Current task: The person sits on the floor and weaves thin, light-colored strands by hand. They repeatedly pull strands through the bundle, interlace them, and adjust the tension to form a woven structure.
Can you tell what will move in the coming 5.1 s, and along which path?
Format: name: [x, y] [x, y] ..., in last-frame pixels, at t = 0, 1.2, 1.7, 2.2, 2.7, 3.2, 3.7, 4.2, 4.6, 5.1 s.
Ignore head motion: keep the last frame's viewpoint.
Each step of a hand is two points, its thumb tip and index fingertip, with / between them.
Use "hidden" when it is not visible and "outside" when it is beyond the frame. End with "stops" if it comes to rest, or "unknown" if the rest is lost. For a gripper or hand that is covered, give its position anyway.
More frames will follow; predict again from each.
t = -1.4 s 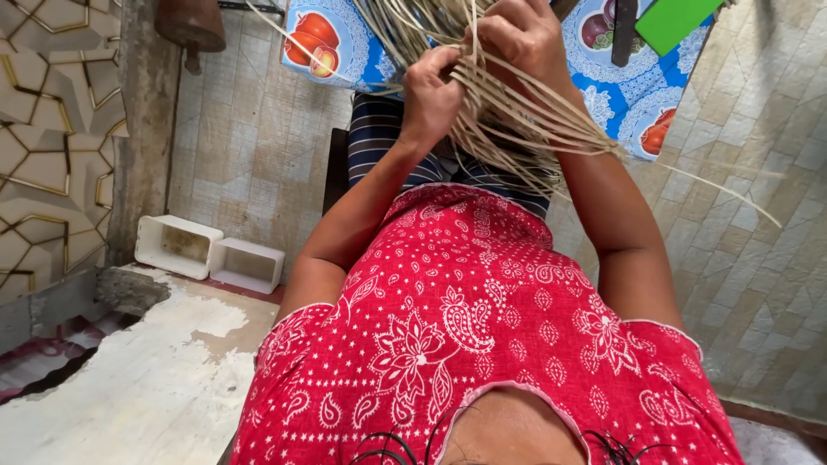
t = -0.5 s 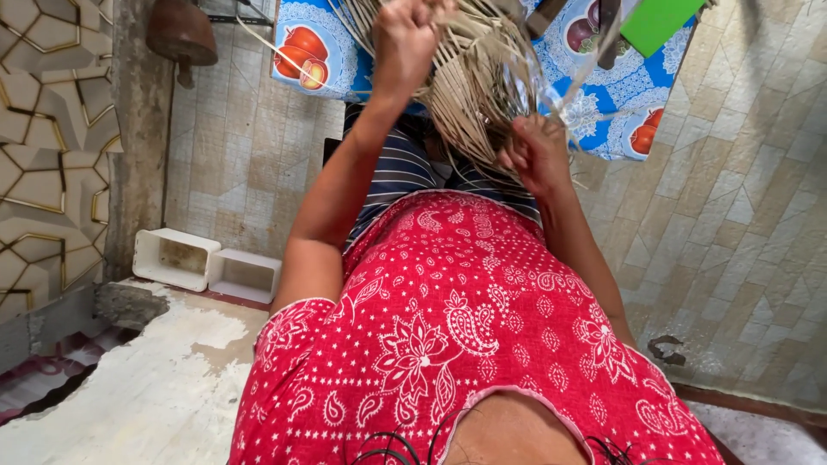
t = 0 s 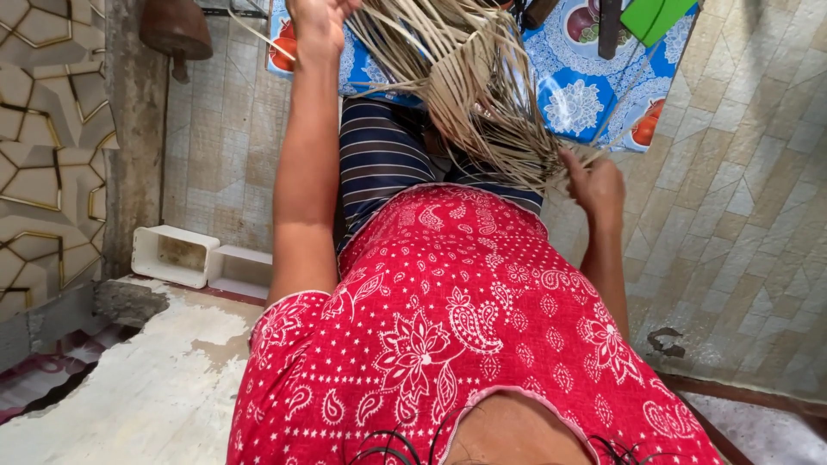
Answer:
woven bundle of pale straw strands: [463, 70] [467, 64] [467, 69] [471, 69] [470, 70] [470, 74] [478, 93] [456, 58] [488, 73] [481, 75]
right hand: [556, 147]/[574, 168] [488, 44]/[483, 35] [483, 52]/[473, 51] [484, 34]/[461, 37] [470, 29]/[460, 39] [454, 22]/[460, 32] unknown

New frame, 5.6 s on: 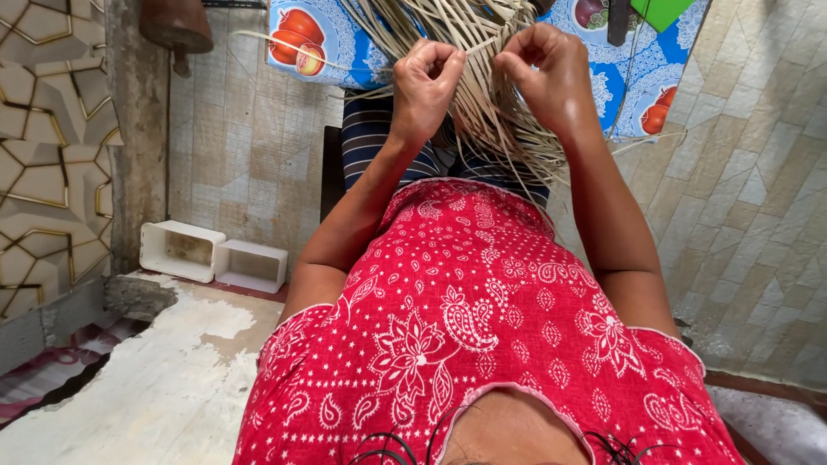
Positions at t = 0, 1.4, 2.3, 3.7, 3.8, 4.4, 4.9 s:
woven bundle of pale straw strands: [481, 70] [487, 73] [488, 76] [470, 71] [471, 70] [466, 77] [462, 79]
left hand: [461, 53]/[464, 66] [467, 59]/[466, 73] [469, 62]/[468, 76] [446, 55]/[446, 71] [450, 59]/[449, 75] [447, 59]/[448, 74] [443, 61]/[446, 73]
right hand: [498, 57]/[506, 63] [504, 52]/[507, 65] [511, 44]/[516, 50] [470, 101]/[481, 1] [479, 83]/outside [485, 73]/[458, 40] [441, 52]/[445, 49]

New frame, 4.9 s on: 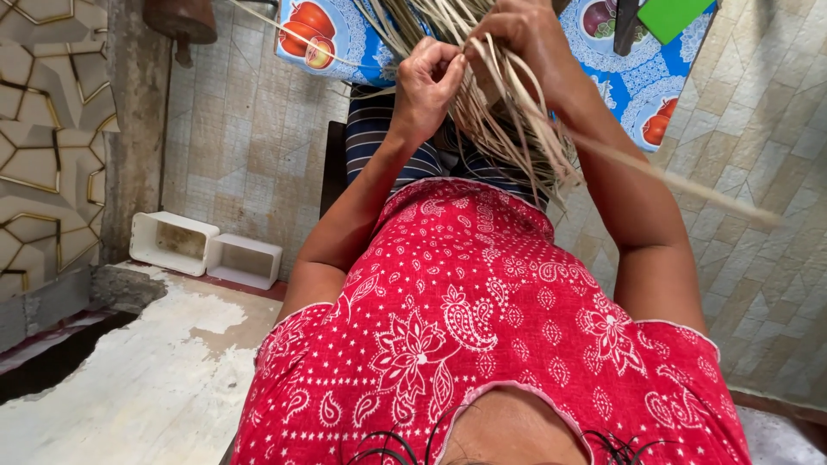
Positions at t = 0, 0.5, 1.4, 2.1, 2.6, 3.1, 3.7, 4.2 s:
woven bundle of pale straw strands: [481, 78] [483, 78] [483, 83] [473, 85] [475, 87] [473, 91] stops
left hand: [462, 59]/[464, 71] [464, 63]/[464, 61] [467, 68]/[473, 71] [466, 66]/[472, 73] [463, 71]/[465, 81] [460, 72]/[466, 77] [467, 77]/[472, 80] [466, 79]/[470, 74]
right hand: [462, 50]/[465, 47] [467, 50]/[472, 53] [454, 64]/[464, 48] [461, 89]/[465, 87] [451, 51]/[454, 43] [461, 88]/[468, 87] [451, 55]/[463, 50] [457, 63]/[465, 59]

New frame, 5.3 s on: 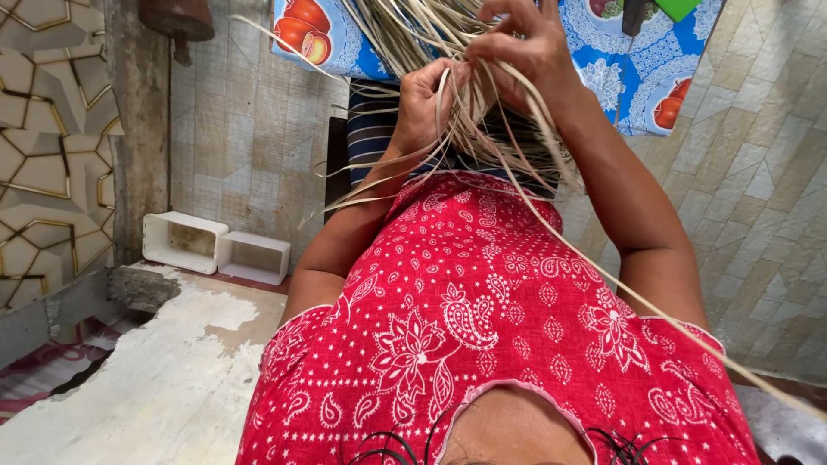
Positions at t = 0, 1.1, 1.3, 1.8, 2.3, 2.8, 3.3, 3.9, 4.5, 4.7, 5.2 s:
woven bundle of pale straw strands: [470, 90] [467, 93] [465, 92] [474, 86] [464, 89] [460, 73] [479, 47] [491, 46] [485, 50] stops
left hand: [469, 71]/[476, 80] [471, 65]/[474, 67] [469, 65]/[475, 65] [474, 59]/[477, 56] [464, 46]/[459, 61] [481, 53]/[480, 36] [473, 10]/[469, 13] outside outside [461, 6]/[433, 52] [477, 16]/[475, 9]
right hand: [465, 59]/[467, 53] [471, 71]/[480, 68] [475, 74]/[472, 74] [458, 35]/[462, 37] [473, 84]/[478, 51] [423, 107]/[441, 67] [471, 127]/[481, 120] [629, 171]/[648, 163] [613, 66]/[619, 54] [531, 36]/[532, 32] [496, 27]/[495, 18]

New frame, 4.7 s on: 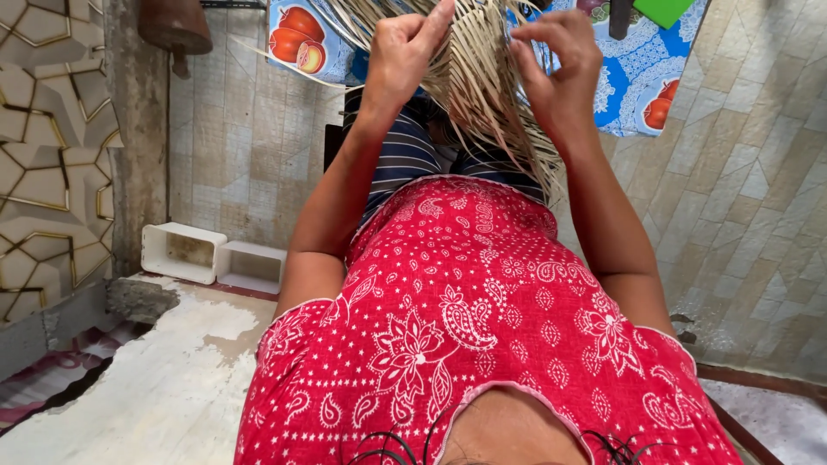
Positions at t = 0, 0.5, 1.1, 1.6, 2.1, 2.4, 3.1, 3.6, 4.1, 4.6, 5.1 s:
woven bundle of pale straw strands: [476, 57] [470, 58] [467, 62] [465, 61] [470, 69] [471, 60] [471, 59] [467, 61] [462, 68] [468, 72] [462, 68]
left hand: [449, 12]/[424, 57] [466, 22]/[464, 15] [458, 34]/[452, 13] [460, 36]/[447, 2] [466, 22]/[465, 36] [473, 11]/[466, 36] [437, 83]/[438, 105] [444, 43]/[440, 52] [440, 57]/[440, 72] [444, 68]/[450, 75] [389, 77]/[422, 114]
right hand: [518, 40]/[518, 36] [484, 31]/[483, 23] [459, 19]/[455, 12] [459, 26]/[460, 29] outside/[427, 1] [217, 126]/[232, 131] [488, 18]/[505, 3] [499, 20]/[488, 24] [491, 61]/[484, 62] [475, 57]/[485, 94] [478, 90]/[484, 100]

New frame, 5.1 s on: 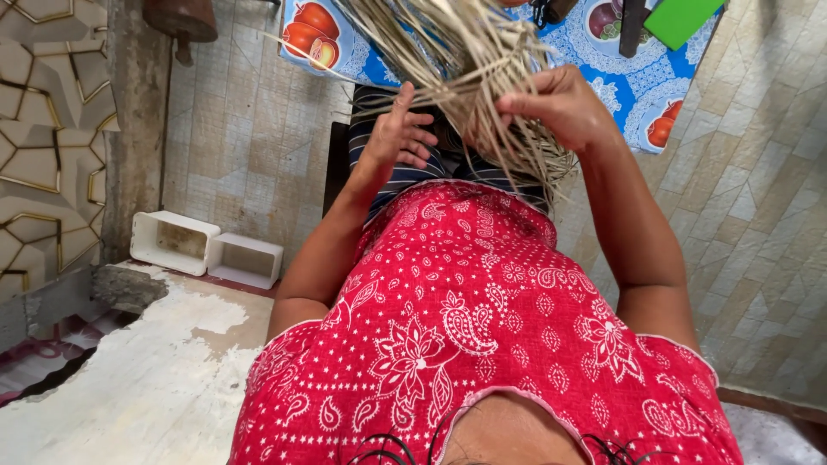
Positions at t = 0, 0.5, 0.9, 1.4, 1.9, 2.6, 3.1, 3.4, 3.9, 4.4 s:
woven bundle of pale straw strands: [481, 80] [493, 90] [504, 47] [491, 39] [505, 43] [495, 45] [507, 47] [506, 54] stops
left hand: [406, 84]/[435, 121] [395, 10]/outside outside outside [468, 21]/[464, 21] [459, 47]/[465, 51] [482, 49]/[486, 51] [475, 50]/[479, 54] [482, 53]/[487, 56] [476, 50]/[485, 54]
right hand: [496, 103]/[501, 113] [493, 176]/[490, 171] [485, 126]/[487, 124] [473, 81]/[479, 92] [483, 76]/[509, 99] [494, 76]/[505, 76] [506, 90]/[512, 90] [504, 56]/[490, 77] [499, 63]/[491, 74] [615, 77]/[607, 57]

